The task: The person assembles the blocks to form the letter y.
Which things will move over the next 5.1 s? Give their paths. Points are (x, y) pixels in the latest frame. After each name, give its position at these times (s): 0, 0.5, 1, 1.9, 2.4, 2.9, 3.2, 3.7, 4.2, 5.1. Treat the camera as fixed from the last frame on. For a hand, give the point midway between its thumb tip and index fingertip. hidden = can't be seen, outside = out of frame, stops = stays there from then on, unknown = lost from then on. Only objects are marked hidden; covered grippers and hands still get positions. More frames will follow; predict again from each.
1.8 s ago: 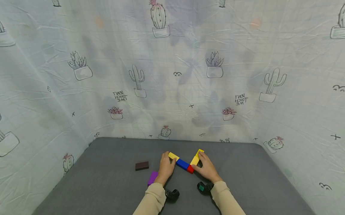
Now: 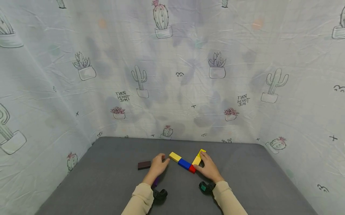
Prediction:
purple block: (156, 182) (156, 182) (156, 182) (154, 179) (154, 179) (154, 179) (154, 179) (154, 179) (155, 178) (166, 180)
left hand: (165, 158) (161, 165) (158, 170) (154, 179) (154, 180) (154, 180) (154, 181) (154, 180) (155, 179) (165, 181)

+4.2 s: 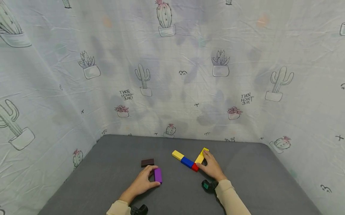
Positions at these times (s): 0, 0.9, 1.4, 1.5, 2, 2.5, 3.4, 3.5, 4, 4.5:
purple block: (158, 176) (168, 177) (176, 178) (177, 178) (184, 178) (187, 177) (188, 176) (188, 176) (190, 175) (191, 174)
left hand: (158, 177) (168, 178) (176, 178) (177, 178) (184, 178) (187, 178) (187, 177) (188, 177) (189, 177) (190, 176)

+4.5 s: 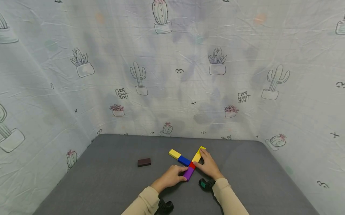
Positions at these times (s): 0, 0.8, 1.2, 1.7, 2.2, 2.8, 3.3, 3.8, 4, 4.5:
left hand: (187, 175) (186, 176) (184, 177) (184, 176) (184, 176) (167, 167) (149, 167) (138, 165) (137, 165) (143, 163)
right hand: (195, 157) (196, 157) (194, 161) (191, 166) stops

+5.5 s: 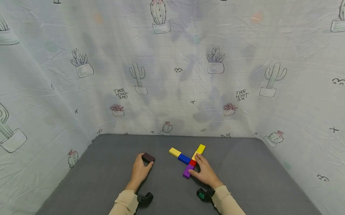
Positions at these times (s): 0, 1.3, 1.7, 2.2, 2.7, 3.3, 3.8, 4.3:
dark brown block: (148, 158) (162, 163) (170, 173) (177, 180) (179, 184) (182, 185) (183, 184) hidden
left hand: (146, 159) (159, 164) (167, 173) (175, 180) (178, 184) (180, 184) (181, 184) unknown

